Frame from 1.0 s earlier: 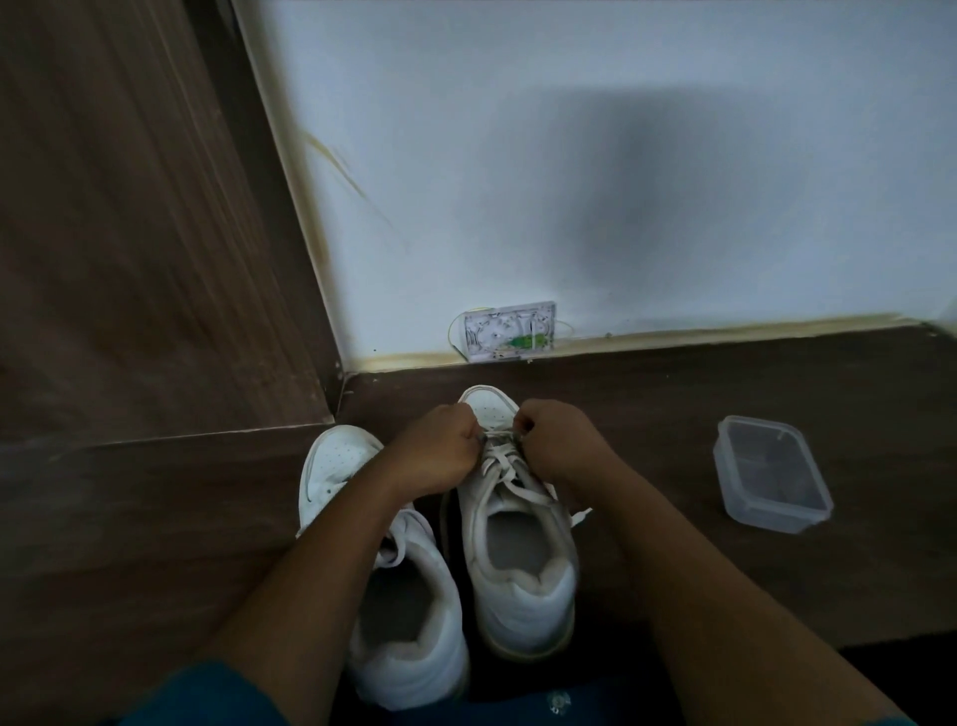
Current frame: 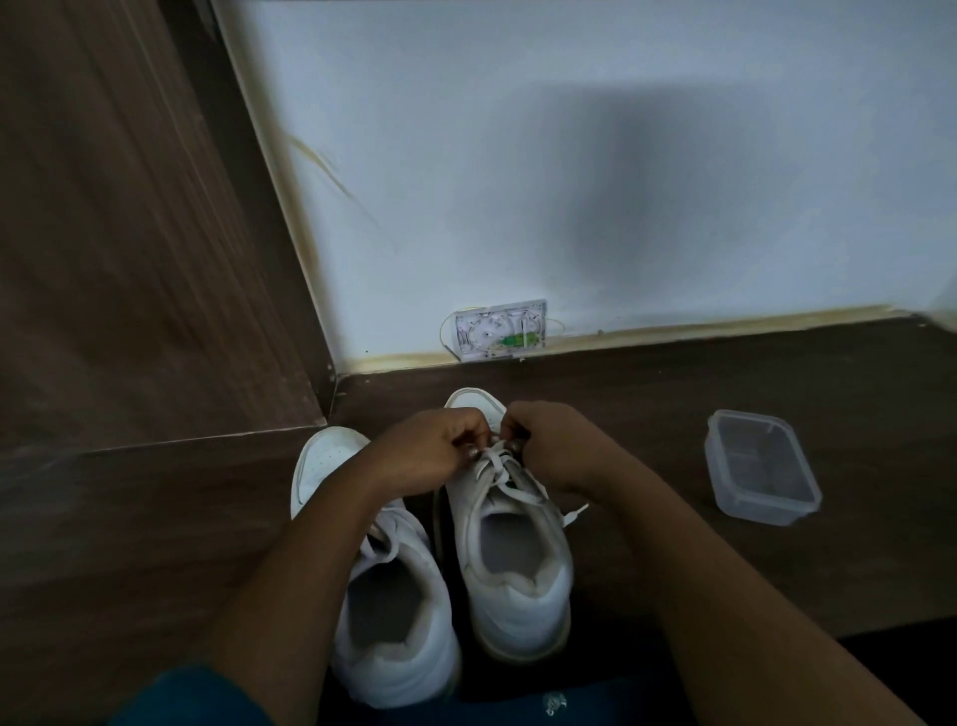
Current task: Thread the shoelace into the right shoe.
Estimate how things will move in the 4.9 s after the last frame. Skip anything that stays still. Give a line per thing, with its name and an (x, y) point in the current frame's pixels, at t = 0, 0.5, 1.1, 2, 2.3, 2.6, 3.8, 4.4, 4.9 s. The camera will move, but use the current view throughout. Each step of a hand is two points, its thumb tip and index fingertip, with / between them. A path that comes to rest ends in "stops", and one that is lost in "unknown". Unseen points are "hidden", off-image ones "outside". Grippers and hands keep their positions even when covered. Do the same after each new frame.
left hand: (472, 449)/(484, 454) (478, 463)/(474, 457) (472, 456)/(483, 461) (477, 454)/(489, 449) (476, 441)/(477, 453) (468, 437)/(482, 442) (477, 481)/(482, 446) (481, 436)/(464, 471) (476, 442)/(460, 449)
right hand: (522, 444)/(499, 438) (518, 461)/(500, 456) (525, 450)/(499, 447) (499, 511)/(505, 460) (523, 463)/(524, 473) (531, 470)/(526, 475) (518, 458)/(513, 472) (521, 502)/(508, 502) (524, 487)/(537, 486)

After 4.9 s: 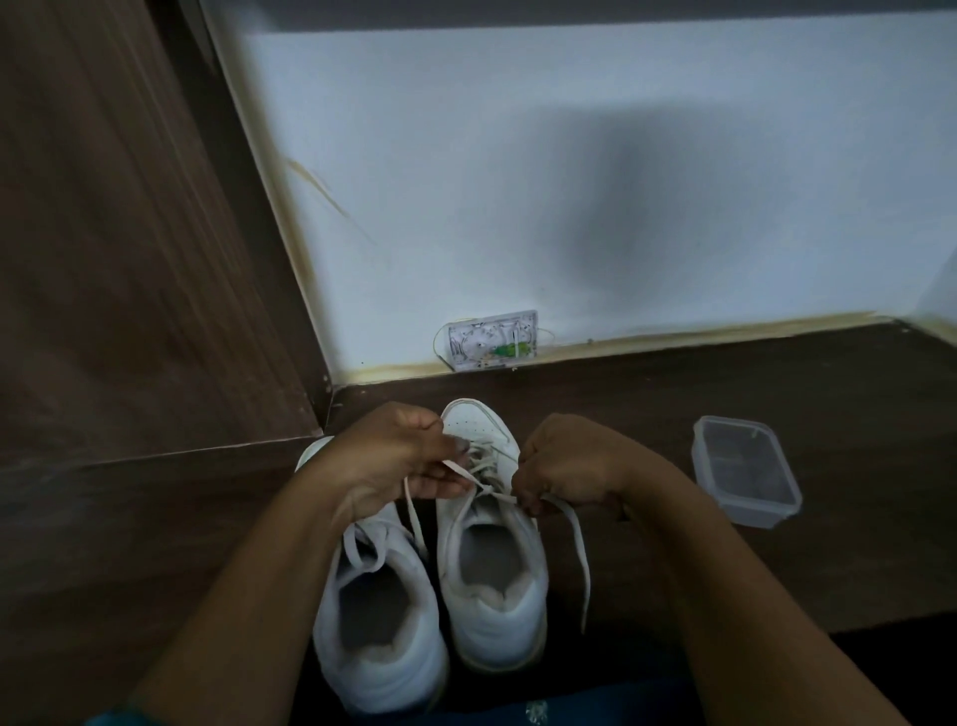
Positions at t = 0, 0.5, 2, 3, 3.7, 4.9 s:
white sneaker: (369, 581) (369, 581) (369, 581) (369, 581) (369, 581) (381, 519)
white shoelace: (481, 481) (480, 481) (472, 433) (461, 433) (463, 460) (484, 438)
left hand: (465, 450)/(448, 457) (477, 418)/(459, 447) (469, 410)/(491, 395) (451, 420)/(458, 424) (404, 464)/(412, 466) (361, 519)/(371, 503)
right hand: (512, 493)/(524, 492) (513, 479)/(522, 486) (467, 428)/(449, 397) (472, 421)/(452, 422) (508, 451)/(513, 458) (507, 503)/(504, 433)

